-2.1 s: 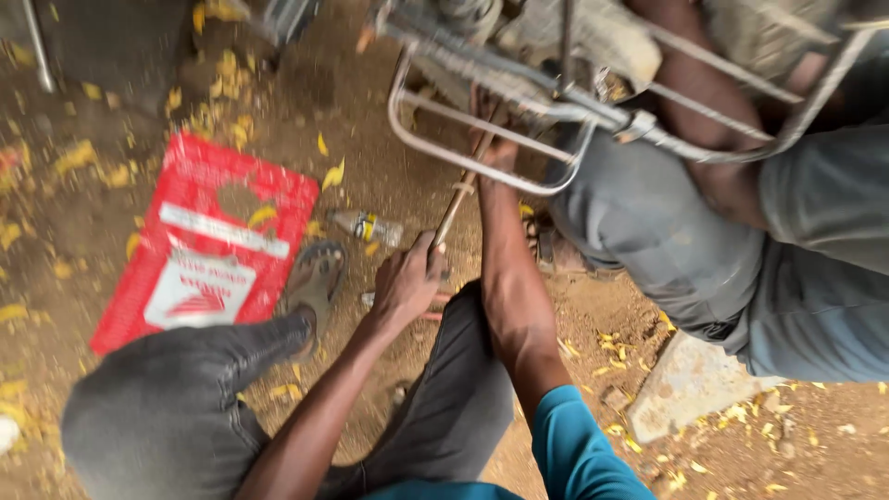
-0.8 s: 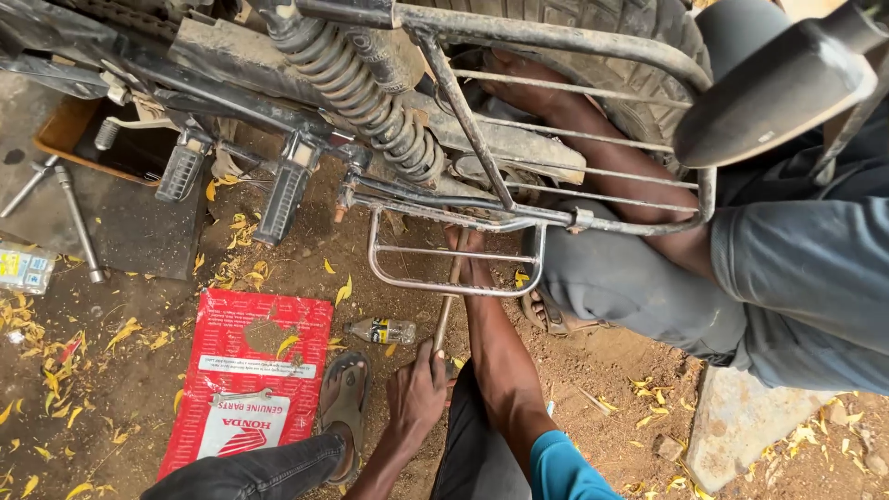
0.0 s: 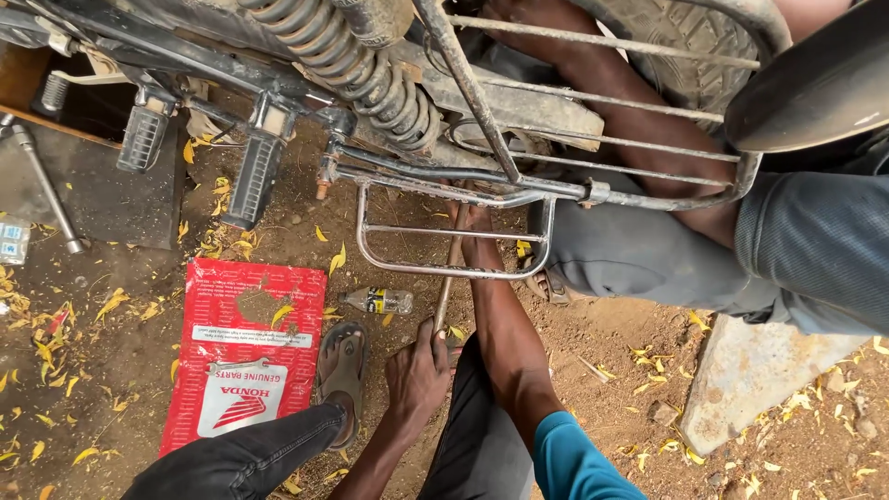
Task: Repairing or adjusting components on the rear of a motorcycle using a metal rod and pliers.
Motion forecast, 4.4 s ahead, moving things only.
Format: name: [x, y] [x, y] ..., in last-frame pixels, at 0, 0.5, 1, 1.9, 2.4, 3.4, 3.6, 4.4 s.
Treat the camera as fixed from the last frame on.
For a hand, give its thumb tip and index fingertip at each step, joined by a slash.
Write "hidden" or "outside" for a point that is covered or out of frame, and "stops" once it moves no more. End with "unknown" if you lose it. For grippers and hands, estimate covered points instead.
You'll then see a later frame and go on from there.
long metal axle rod: [450, 275] [451, 277] [449, 269] [450, 270] [448, 270] [451, 262] [450, 265] [468, 249]
left hand: [440, 337]/[436, 324] [445, 334]/[438, 321] [438, 328]/[432, 313] [440, 328]/[435, 315] [439, 327]/[432, 312] [440, 321]/[434, 303] [439, 322]/[434, 303] [448, 315]/[442, 305]
right hand: [485, 183]/[474, 178] [473, 185]/[462, 178] [471, 182]/[462, 173] [487, 181]/[475, 169] [491, 169]/[477, 163] [487, 170]/[476, 171] [488, 167]/[478, 169] [489, 139]/[478, 144]

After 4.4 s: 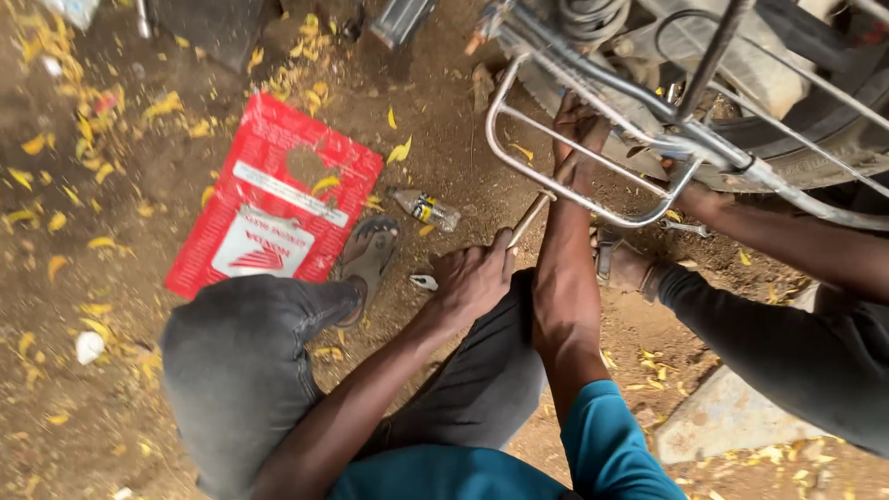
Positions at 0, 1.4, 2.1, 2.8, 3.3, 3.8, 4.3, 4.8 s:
long metal axle rod: [545, 197] [554, 191] [569, 210] [551, 207] [544, 200] [543, 190] stops
left hand: [509, 253]/[505, 241] [515, 241]/[510, 242] [556, 53]/[560, 46] [539, 30]/[559, 27] [541, 222]/[525, 236] [535, 221]/[528, 222] [533, 218]/[531, 211] [529, 190]/[526, 196]
right hand: [610, 93]/[597, 93] [623, 102]/[594, 83] [643, 115]/[630, 104] [617, 116]/[605, 100] [622, 100]/[605, 98] [626, 101]/[611, 97] [602, 93]/[595, 92] [625, 104]/[610, 73]

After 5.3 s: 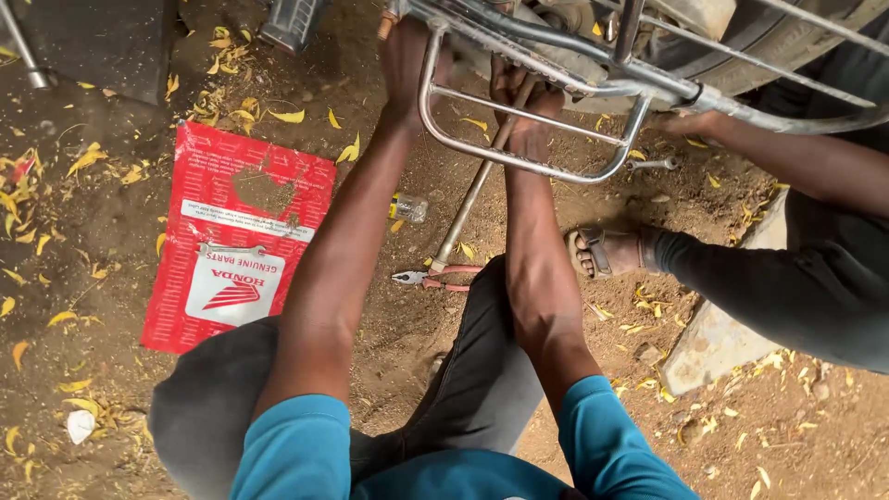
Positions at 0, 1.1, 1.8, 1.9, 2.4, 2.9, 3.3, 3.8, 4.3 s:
long metal axle rod: [483, 169] [504, 185] [511, 179] [512, 172] [507, 162] [501, 168] [485, 173] [490, 175] [486, 182]
left hand: [423, 21]/[437, 25] [499, 61]/[498, 66] [504, 217]/[501, 193] [499, 209]/[496, 190] [501, 201]/[496, 184] [486, 199]/[485, 198] [467, 206]/[468, 199] stops
right hand: [553, 69]/[537, 68] [580, 98]/[547, 80] [599, 96]/[565, 80] [599, 96]/[563, 82] [590, 91]/[551, 67] [588, 79]/[547, 50] [581, 98]/[543, 72] [559, 99]/[524, 81] [549, 87]/[526, 74]

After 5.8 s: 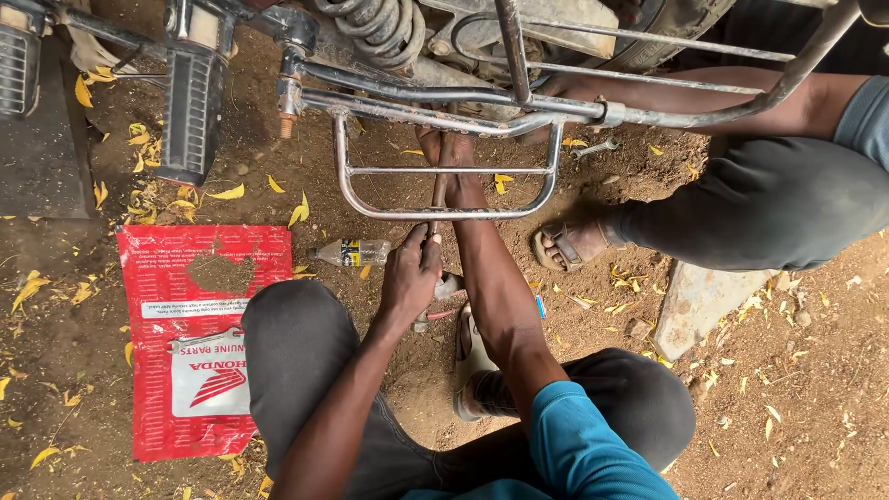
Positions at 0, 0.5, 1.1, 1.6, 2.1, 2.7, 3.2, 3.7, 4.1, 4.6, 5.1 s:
long metal axle rod: [436, 208] [440, 209] [438, 210] [442, 212] [440, 212] [437, 211] [435, 209] [434, 206] [428, 206] [421, 212] [419, 200]
left hand: [434, 240]/[436, 233] [438, 241]/[437, 235] [438, 241]/[436, 234] [438, 244]/[438, 234] [438, 242]/[440, 235] [437, 240]/[435, 236] [434, 241]/[428, 234] [433, 239]/[424, 228] [430, 238]/[418, 225] [421, 245]/[409, 229] [417, 235]/[416, 227]

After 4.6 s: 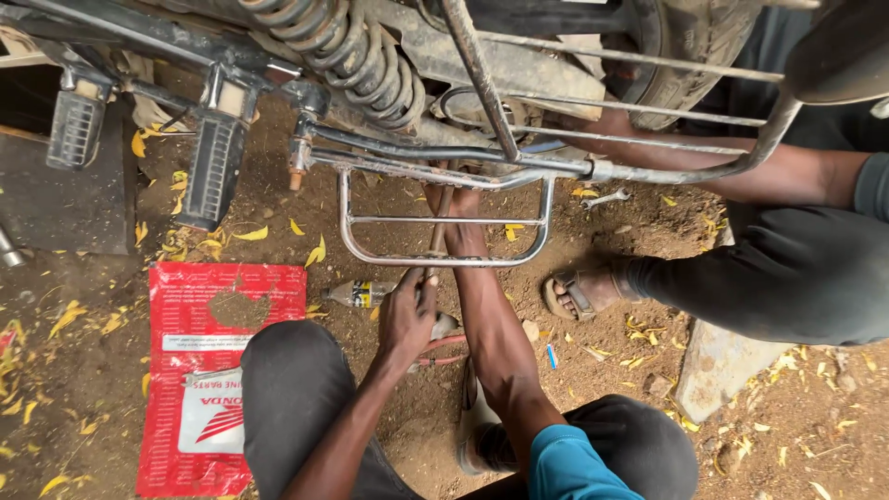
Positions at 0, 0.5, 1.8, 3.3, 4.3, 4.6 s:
left hand: [430, 284]/[420, 268] [426, 275]/[426, 267] [430, 280]/[424, 264] [436, 317]/[442, 296] stops
right hand: [480, 151]/[462, 155] [472, 152]/[457, 151] [460, 147]/[449, 147] [469, 180]/[457, 168] [478, 165]/[465, 168] [479, 165]/[468, 170]

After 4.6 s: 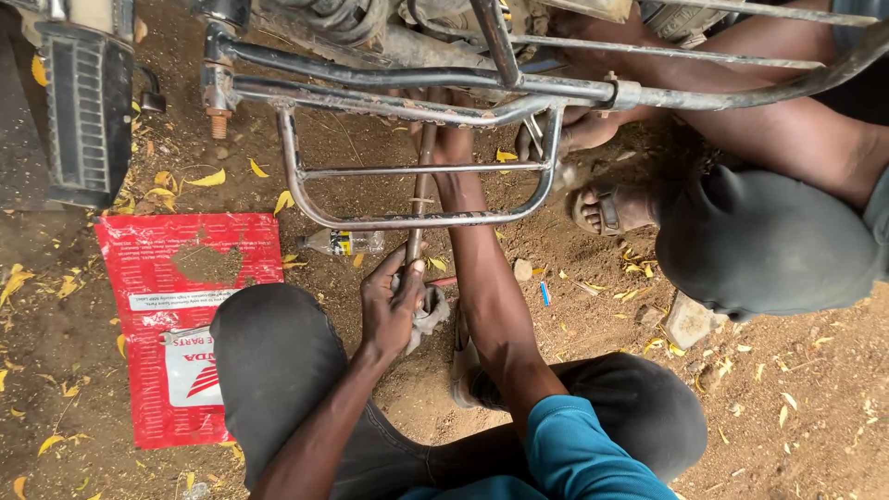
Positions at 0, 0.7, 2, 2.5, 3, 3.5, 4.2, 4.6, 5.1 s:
right hand: [454, 84]/[441, 91] [479, 101]/[450, 80] [526, 136]/[520, 134] [560, 117]/[569, 76] [548, 107]/[572, 79] [537, 96]/[559, 77] [546, 110]/[572, 85] [556, 106]/[573, 87] [561, 66]/[543, 75]

